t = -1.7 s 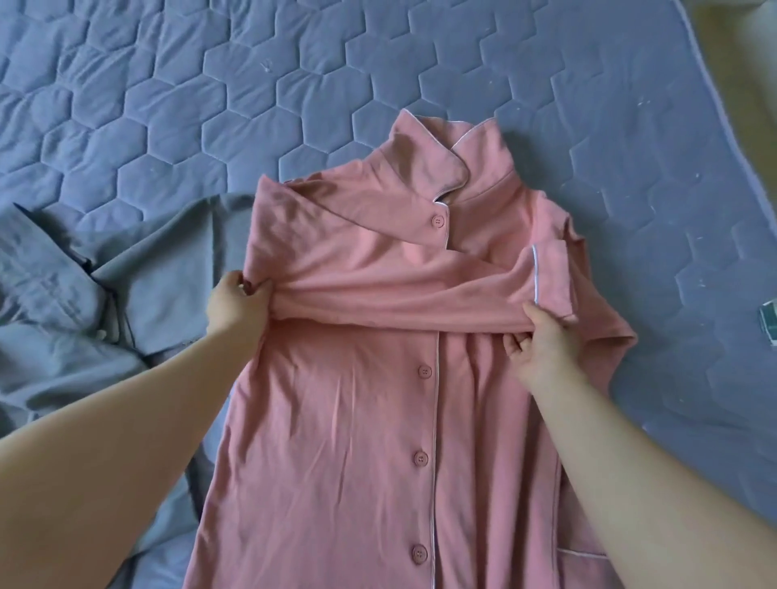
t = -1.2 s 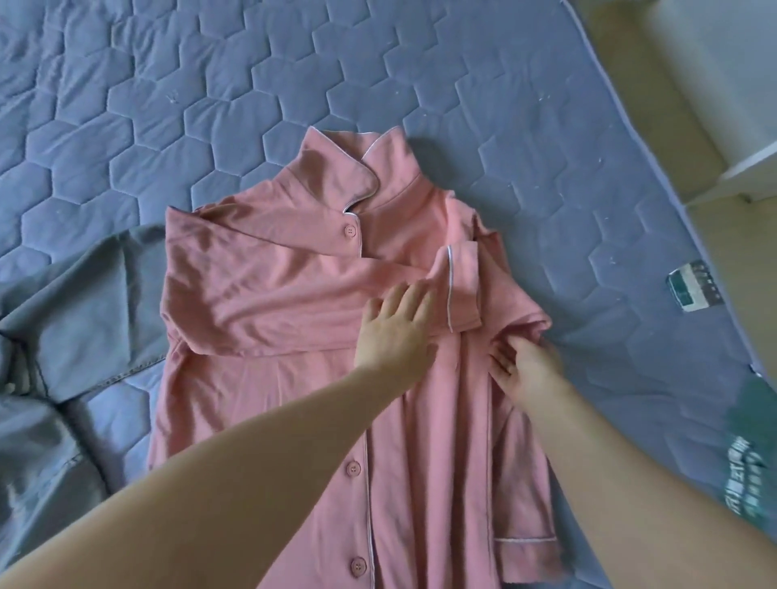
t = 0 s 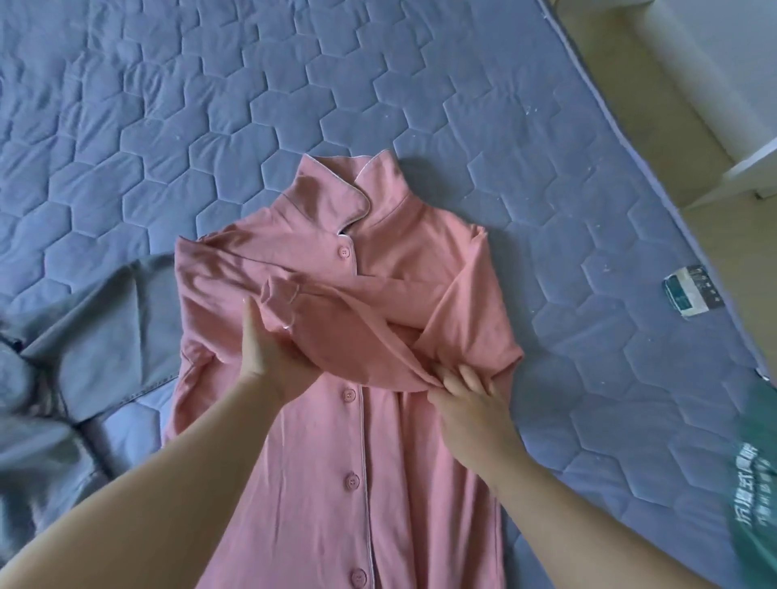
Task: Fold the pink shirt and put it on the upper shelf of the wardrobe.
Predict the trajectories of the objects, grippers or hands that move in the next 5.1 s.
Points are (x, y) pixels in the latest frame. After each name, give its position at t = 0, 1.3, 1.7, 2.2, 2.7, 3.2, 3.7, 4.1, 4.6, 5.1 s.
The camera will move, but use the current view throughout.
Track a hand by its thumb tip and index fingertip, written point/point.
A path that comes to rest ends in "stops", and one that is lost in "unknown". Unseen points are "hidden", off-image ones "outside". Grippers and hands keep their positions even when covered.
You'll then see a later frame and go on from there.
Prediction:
pink button-up shirt: (348, 389) (315, 410) (341, 398) (336, 382) (338, 383) (341, 380) (346, 398) (347, 429) (350, 432) (346, 445)
left hand: (261, 285)/(321, 285) (207, 249)/(225, 258) (228, 329)/(198, 323) (176, 291)/(174, 303) (177, 301)/(174, 312) (179, 310)/(183, 315) (233, 409)/(195, 408) (223, 509)/(203, 505) outside outside
right hand: (447, 411)/(429, 406) (465, 330)/(448, 304) (443, 363)/(435, 345) (437, 315)/(432, 298) (465, 345)/(458, 331) (520, 358)/(515, 353) (472, 474)/(476, 471) outside outside outside

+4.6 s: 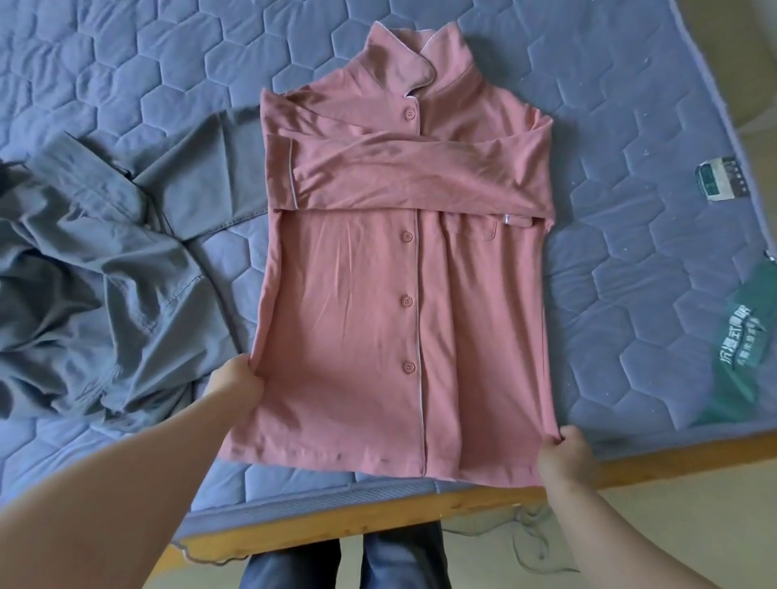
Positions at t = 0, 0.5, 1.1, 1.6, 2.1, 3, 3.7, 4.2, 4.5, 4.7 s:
pink button-up shirt: (404, 267) (405, 268) (404, 264) (401, 253) (407, 169) (404, 138) (410, 292) (406, 291) (404, 258) (403, 265)
left hand: (257, 374)/(256, 373) (259, 402)/(265, 358) (285, 462)/(323, 425) (314, 374)/(328, 369) (337, 70)/(335, 69) (337, 210)/(361, 194) (346, 232)/(361, 210) (350, 190)/(335, 186) (337, 133)/(330, 130) (367, 166)/(364, 114)
right hand: (553, 439)/(550, 439) (513, 430)/(528, 387) (482, 495)/(443, 422) (492, 445)/(480, 414) (497, 117)/(494, 120) (452, 198)/(428, 189) (473, 240)/(469, 224) (490, 207)/(488, 196) (508, 164)/(510, 158) (482, 192)/(505, 146)

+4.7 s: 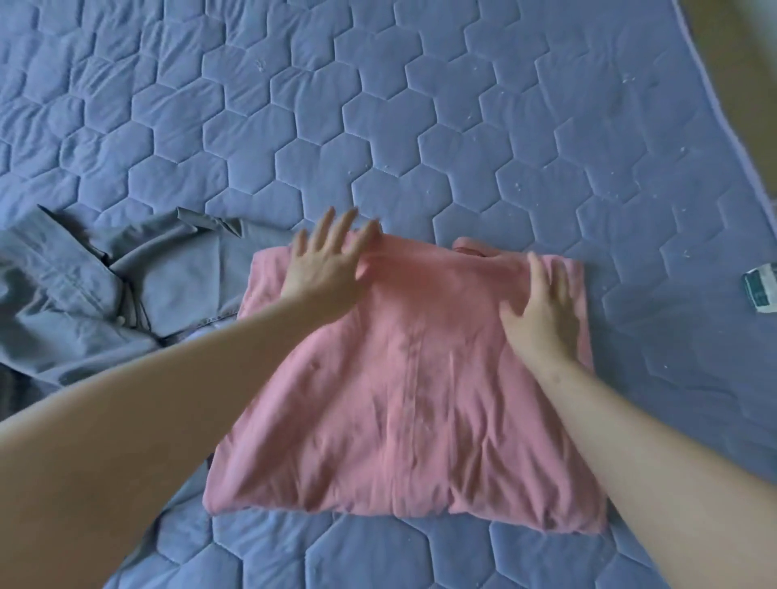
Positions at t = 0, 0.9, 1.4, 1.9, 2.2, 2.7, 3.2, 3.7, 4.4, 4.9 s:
pink button-up shirt: (413, 383) (409, 377) (422, 392) (411, 385) (495, 279) (469, 397) (472, 390) (577, 477) (550, 485) (555, 536)
left hand: (377, 270)/(376, 212) (404, 252)/(410, 199) (418, 329)/(408, 293) (403, 271)/(395, 267) (323, 75)/(319, 72) (351, 418)/(344, 409) (359, 384)/(359, 382) (475, 458)/(499, 457) (446, 500)/(424, 462) (485, 504)/(464, 488)
right hand: (507, 302)/(535, 253) (506, 280)/(518, 244) (475, 485)/(433, 505) (494, 411)/(494, 398) (765, 256)/(724, 261) (587, 463)/(583, 463) (577, 451)/(575, 458) (715, 569)/outside (664, 527)/(671, 533) (671, 569)/(666, 570)

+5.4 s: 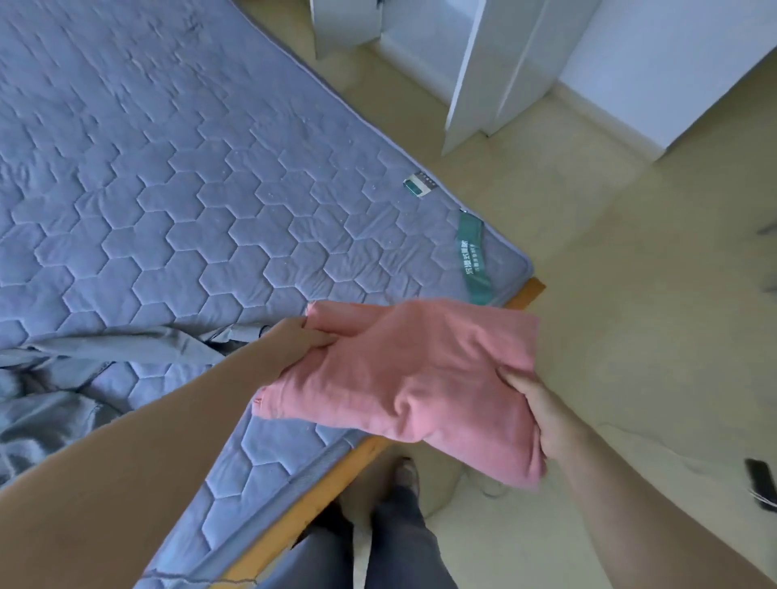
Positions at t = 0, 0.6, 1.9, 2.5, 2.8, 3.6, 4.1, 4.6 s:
pink button-up shirt: (413, 379) (715, 375) (766, 39) outside outside outside outside outside
left hand: (347, 341)/(337, 333) (656, 291)/(648, 278) outside outside outside outside outside outside
right hand: (488, 364)/(487, 367) outside outside outside outside outside outside outside

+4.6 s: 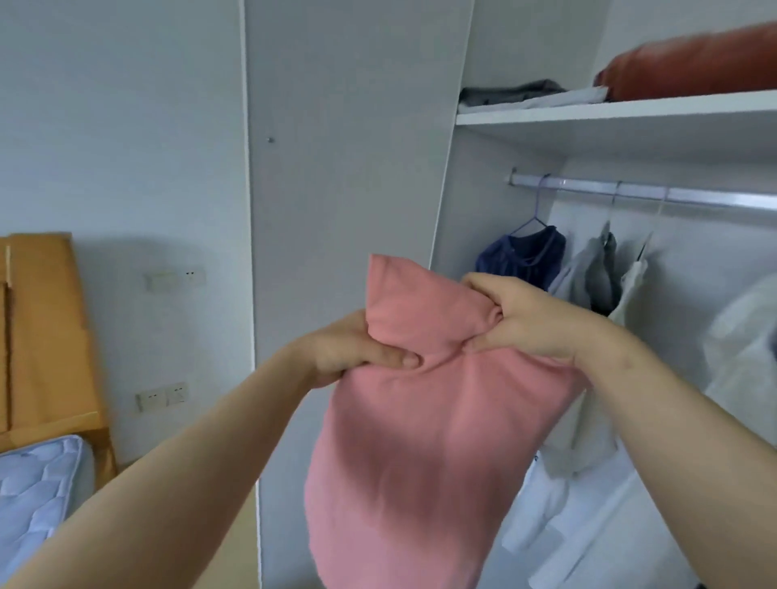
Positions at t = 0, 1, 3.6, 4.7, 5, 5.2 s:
pink button-up shirt: (425, 431) (520, 214) outside outside outside outside
left hand: (416, 373)/(435, 328) (525, 133)/(526, 124) outside outside outside outside
right hand: (460, 346)/(458, 318) (604, 199)/(572, 201) outside outside outside outside

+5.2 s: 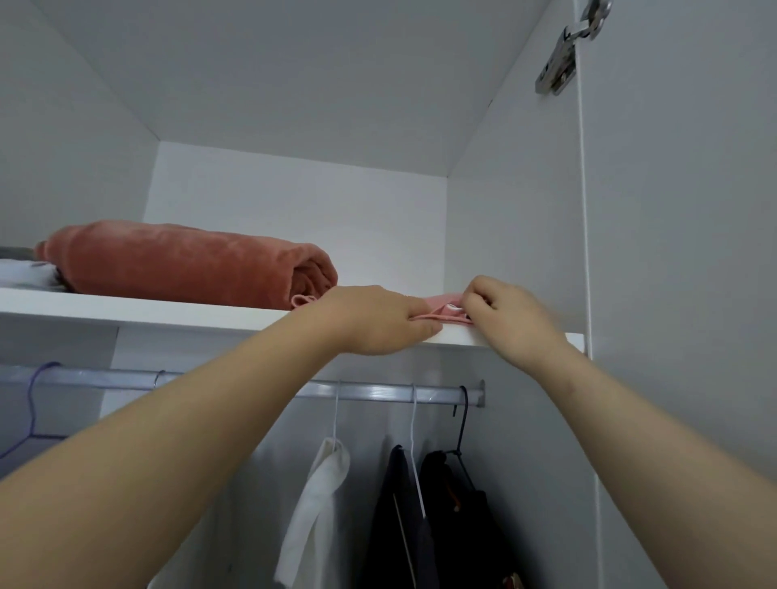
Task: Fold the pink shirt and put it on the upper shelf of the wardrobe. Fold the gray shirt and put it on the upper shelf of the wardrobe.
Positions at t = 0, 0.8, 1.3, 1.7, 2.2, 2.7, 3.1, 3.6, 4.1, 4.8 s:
pink button-up shirt: (443, 308) (371, 316) (371, 316) hidden hidden hidden hidden hidden hidden hidden
left hand: (441, 314)/(444, 303) (356, 382)/(363, 321) outside unknown
right hand: (467, 291)/(463, 310) (424, 408)/(459, 362) unknown

